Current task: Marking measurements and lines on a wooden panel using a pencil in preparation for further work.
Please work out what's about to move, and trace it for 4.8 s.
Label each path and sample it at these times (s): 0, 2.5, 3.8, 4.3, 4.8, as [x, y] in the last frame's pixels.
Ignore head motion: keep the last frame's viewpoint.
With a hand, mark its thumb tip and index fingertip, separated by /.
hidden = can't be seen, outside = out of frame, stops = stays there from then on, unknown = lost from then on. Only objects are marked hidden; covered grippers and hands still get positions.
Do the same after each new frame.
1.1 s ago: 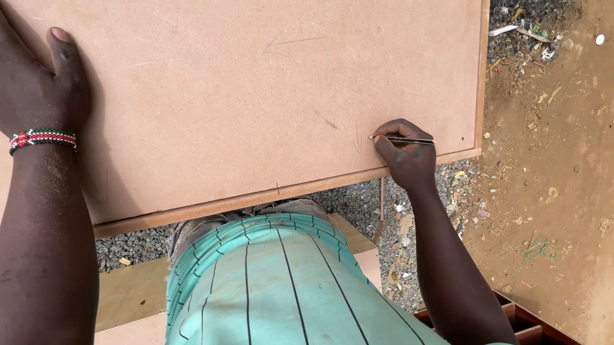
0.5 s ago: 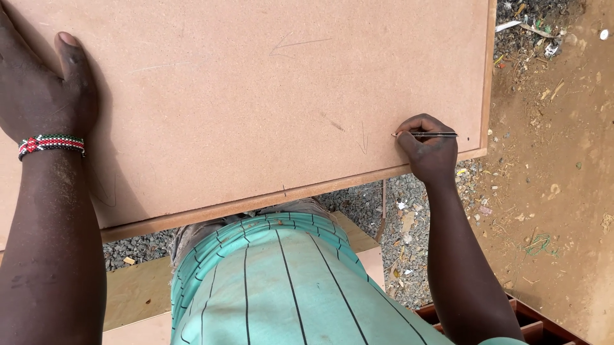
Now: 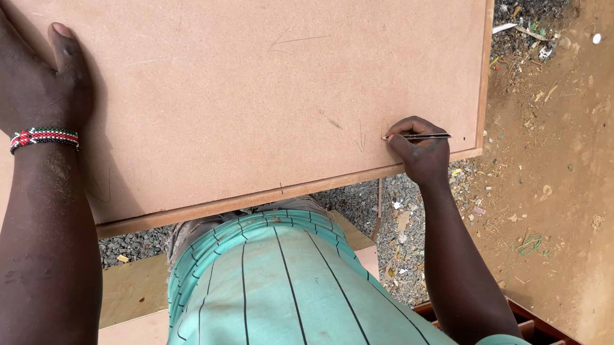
short black striped pencil: [417, 136] outside outside outside outside
right hand: [394, 141]/[388, 138] outside outside outside outside

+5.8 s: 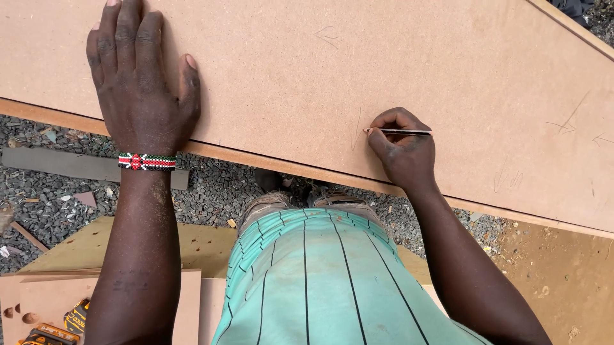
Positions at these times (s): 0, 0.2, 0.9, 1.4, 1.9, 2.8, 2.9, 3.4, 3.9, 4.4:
short black striped pencil: [398, 131] [395, 117] [113, 70] [75, 39] [41, 63] [20, 43] [28, 39] outside outside outside
left hand: [184, 54]/[158, 14] [112, 46]/[100, 3] outside outside outside outside outside outside outside outside
right hand: [374, 130]/[374, 131] [364, 116]/[366, 118] [91, 90]/[86, 93] [49, 61]/[49, 66] [17, 79]/[11, 83] [1, 66]/outside [7, 61]/[3, 68] outside [29, 1]/[26, 1] outside

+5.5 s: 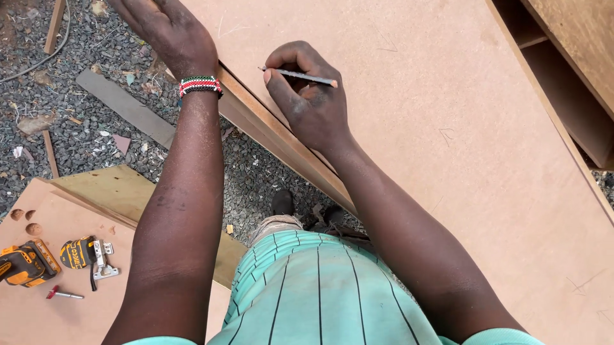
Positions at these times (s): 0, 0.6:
short black striped pencil: [298, 76] [449, 256]
right hand: [272, 73]/[269, 72] [447, 224]/[424, 204]

